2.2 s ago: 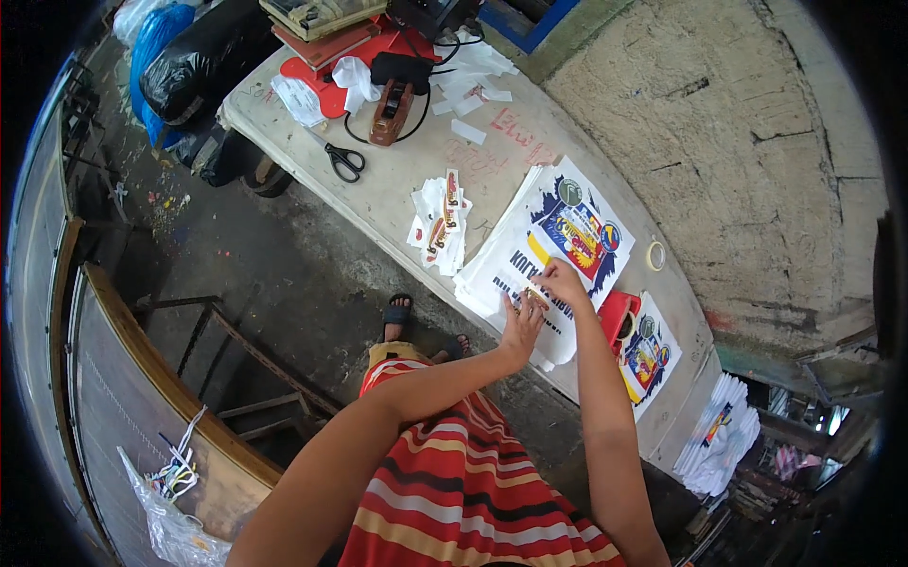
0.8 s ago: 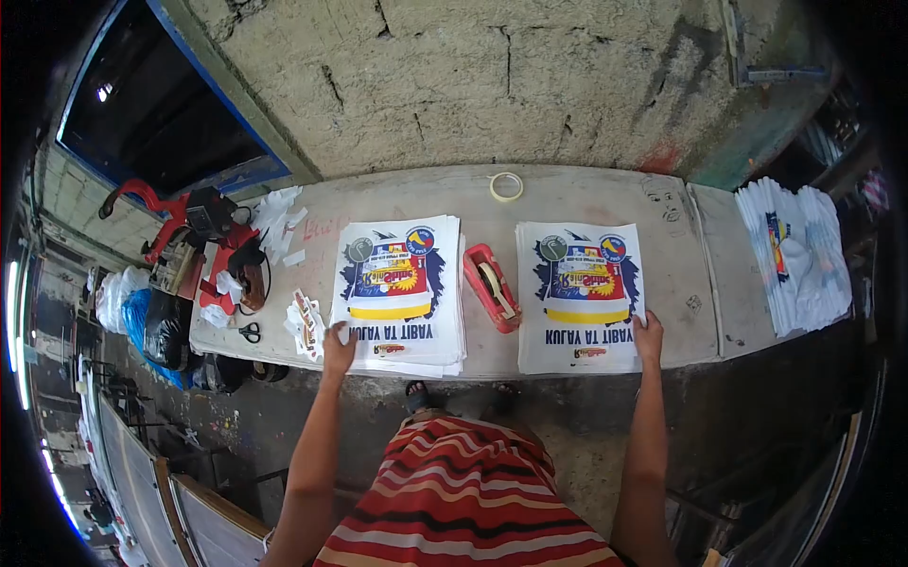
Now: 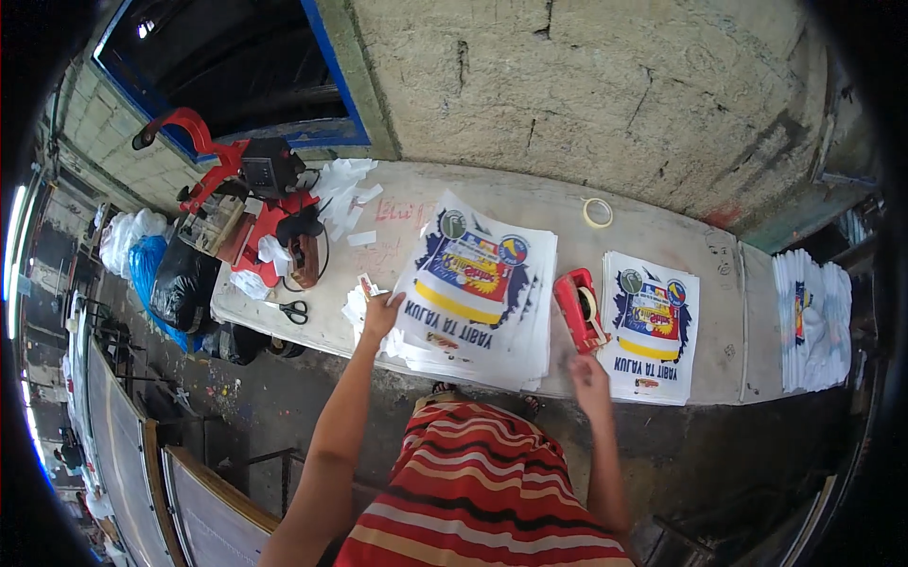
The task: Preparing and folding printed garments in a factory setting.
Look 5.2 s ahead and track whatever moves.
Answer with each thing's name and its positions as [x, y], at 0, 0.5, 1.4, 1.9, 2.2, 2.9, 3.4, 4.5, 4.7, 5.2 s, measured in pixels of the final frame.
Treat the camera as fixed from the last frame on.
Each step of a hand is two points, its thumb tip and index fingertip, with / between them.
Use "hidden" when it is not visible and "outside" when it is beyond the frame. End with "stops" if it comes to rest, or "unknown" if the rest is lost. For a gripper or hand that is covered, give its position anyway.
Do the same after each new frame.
printed transfer sheet: [467, 281] [486, 283] stops
small logo label: hidden hidden [365, 292] [464, 335] [478, 338] [476, 340] [477, 340] hidden hidden hidden
left hand: [403, 294]/[400, 297] [425, 291]/[421, 291] [366, 289]/[358, 287] [460, 336]/[464, 332] [461, 330]/[460, 321] [460, 336]/[457, 328] [460, 337]/[458, 334] [508, 348]/[489, 322] stops
right hand: [575, 370]/[581, 359] [527, 360]/[544, 328] [535, 359]/[546, 332] [476, 346]/[477, 338] [495, 340]/[501, 340] [496, 345]/[502, 344] [494, 343]/[501, 344] [602, 319]/[602, 315] [600, 314]/[601, 310] [595, 315]/[599, 298]

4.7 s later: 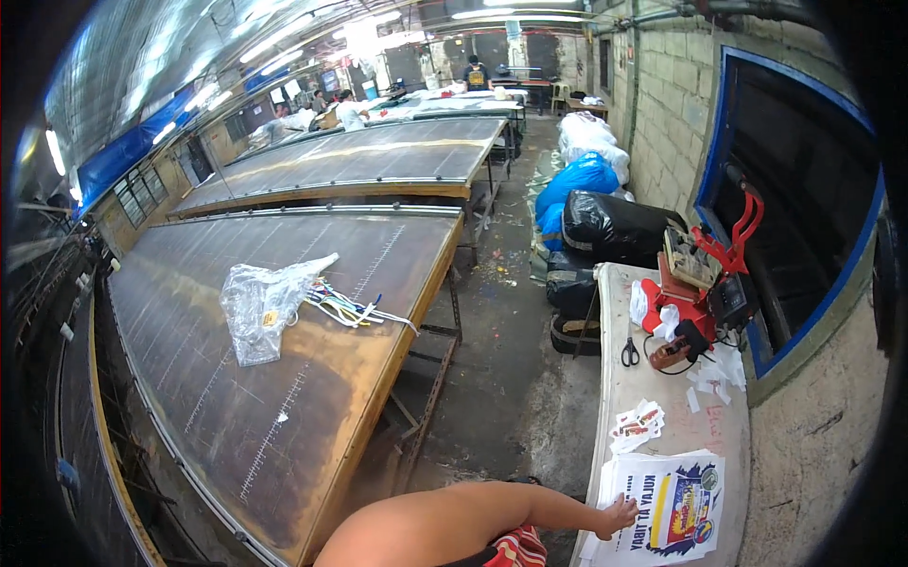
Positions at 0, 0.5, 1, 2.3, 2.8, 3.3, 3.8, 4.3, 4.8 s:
left hand: [607, 541]/[631, 519] [606, 539]/[632, 516] [600, 541]/[628, 518] [606, 525]/[626, 521] [607, 528]/[625, 521] [607, 526]/[627, 522] [578, 543]/[614, 537] [587, 540]/[620, 532] [590, 535]/[621, 533]
right hand: outside outside outside [618, 537]/[631, 534] [619, 532]/[630, 534] [623, 539]/[631, 545] outside outside outside

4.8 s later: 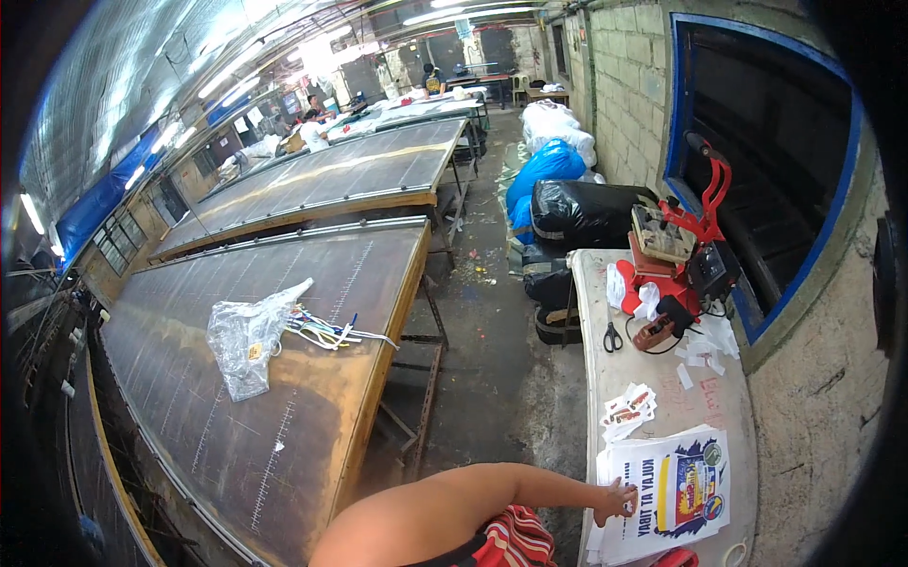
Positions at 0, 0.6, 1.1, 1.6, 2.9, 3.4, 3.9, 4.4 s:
printed transfer sheet: [675, 490] [675, 490] [675, 490] [675, 490] [675, 490] [658, 503] outside outside
small logo label: [629, 500] [628, 505] [628, 508] [628, 508] [627, 516] [600, 522] outside outside
left hand: [596, 525]/[628, 519] [594, 526]/[628, 516] [600, 528]/[631, 506] [606, 525]/[632, 510] [603, 522]/[626, 510] [575, 530]/[598, 516] [549, 519]/[564, 510] [555, 525]/[567, 519]
right hand: outside outside [650, 525]/[652, 524] [634, 492]/[636, 489] [647, 500]/[650, 511] [643, 552]/[644, 559] outside outside

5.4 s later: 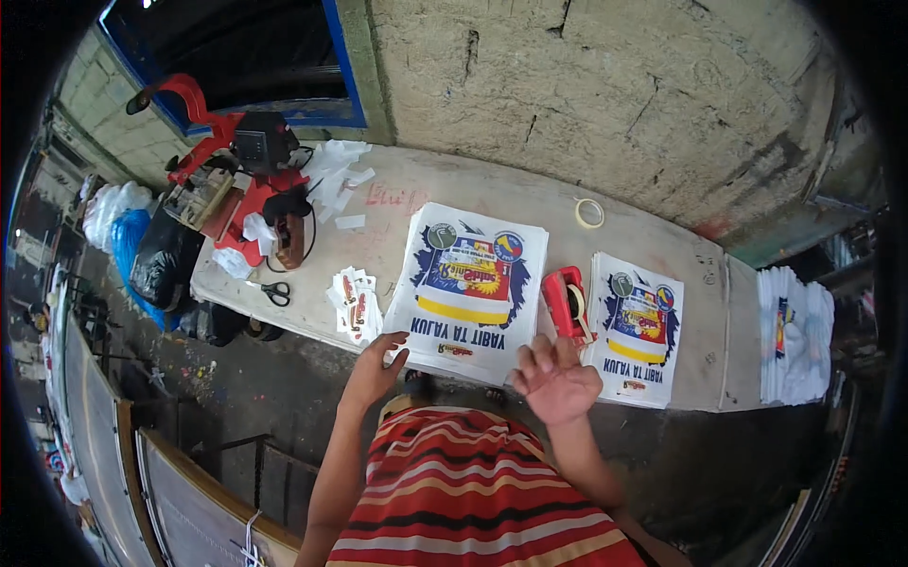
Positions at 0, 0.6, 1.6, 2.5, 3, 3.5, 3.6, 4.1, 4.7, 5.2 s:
bundle of white printed shirt panels: [782, 335] [782, 335] [782, 335] [791, 339] [820, 365] [778, 390] [781, 396] [711, 470] outside outside
left hand: [407, 356]/[405, 339] [415, 347]/[423, 335] [694, 507]/[704, 500] [773, 371]/[766, 371] [800, 406]/[792, 402] [773, 417]/[762, 422] [764, 422]/[758, 432] [656, 488]/[658, 478] outside outside
right hand: [577, 369]/[570, 368] [516, 370]/[507, 377] [689, 510]/[691, 508] [755, 501]/[754, 499] [790, 445]/[780, 428] [768, 421]/[767, 415] [770, 420]/[769, 414] [758, 437]/[752, 425] outside/[563, 551] outside

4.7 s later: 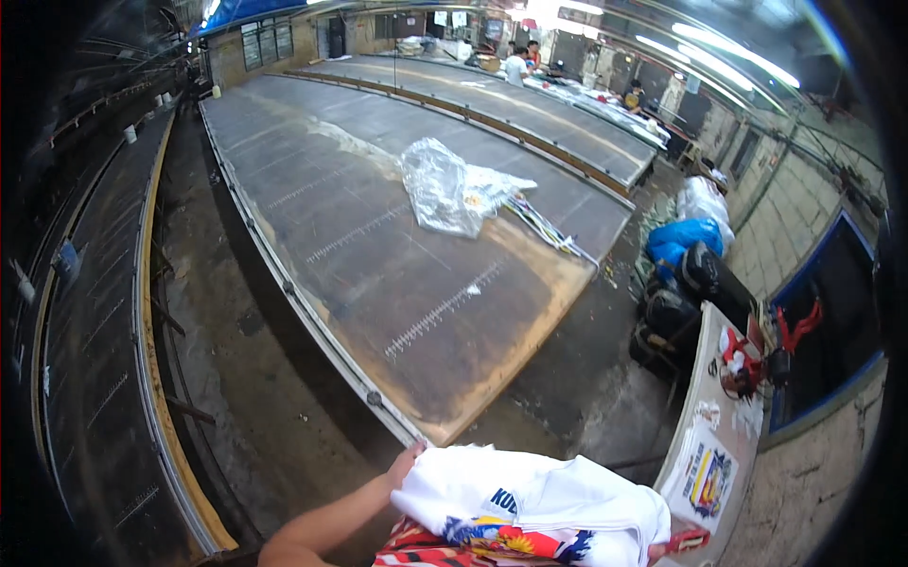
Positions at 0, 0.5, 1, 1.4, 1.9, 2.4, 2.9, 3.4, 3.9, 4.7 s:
bundle of white printed shirt panels: [528, 507] [589, 325] [592, 202] [548, 256] [549, 256] [592, 229] [600, 216] [551, 261] [546, 265] [566, 243]
left hand: [434, 456]/[449, 460] [493, 338]/[486, 326] [507, 214]/[498, 210] [510, 321]/[496, 299] [518, 308]/[516, 293] [557, 249]/[554, 239] [531, 213]/[526, 205] [570, 323]/[548, 295] [566, 331]/[545, 296] [563, 308]/[548, 296]
right hand: [609, 507]/[610, 493] [653, 344]/[638, 339] [644, 231]/[637, 229] [587, 314]/[590, 308] [575, 308]/[583, 304] [618, 272]/[615, 270] [623, 195]/[618, 192] [601, 276]/[602, 272] [595, 277]/[591, 280] [613, 214]/[594, 213]

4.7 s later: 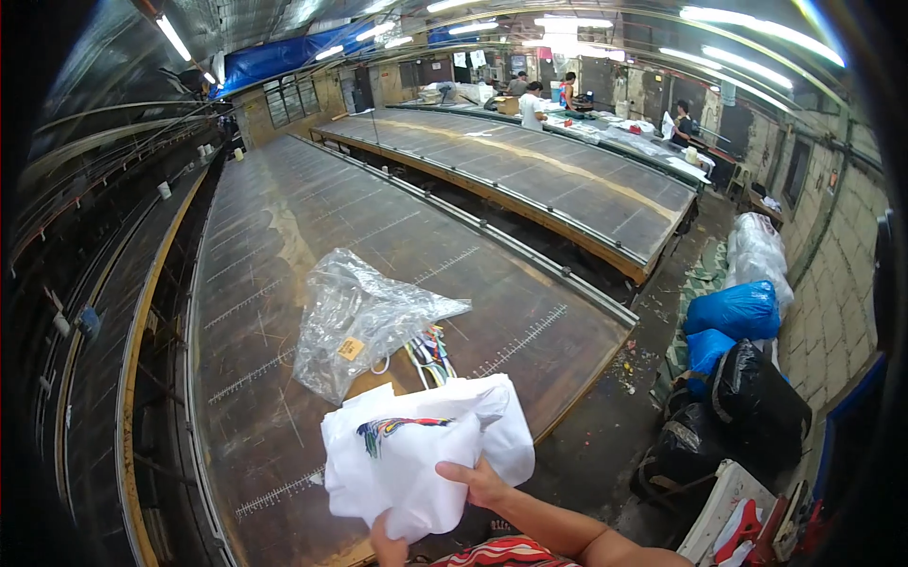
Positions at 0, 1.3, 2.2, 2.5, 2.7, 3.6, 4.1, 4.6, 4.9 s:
bundle of white printed shirt panels: [411, 461] [253, 501] [264, 481] stops
bundle of white printed shirt panels: [504, 425] [504, 425] [434, 448] [442, 449] [441, 448] [442, 381] [274, 512] outside outside
left hand: [408, 531]/[390, 513] outside [377, 442]/[366, 415] [377, 426]/[364, 404] [375, 427]/[362, 412] [353, 501]/[354, 488] [233, 536]/[197, 498] outside unknown
right hand: [439, 469]/[427, 444] [356, 559]/[350, 550] [479, 541]/[487, 539] [540, 538]/[549, 540] [545, 532]/[548, 513] [450, 355]/[449, 342] outside [440, 551]/[385, 535] outside

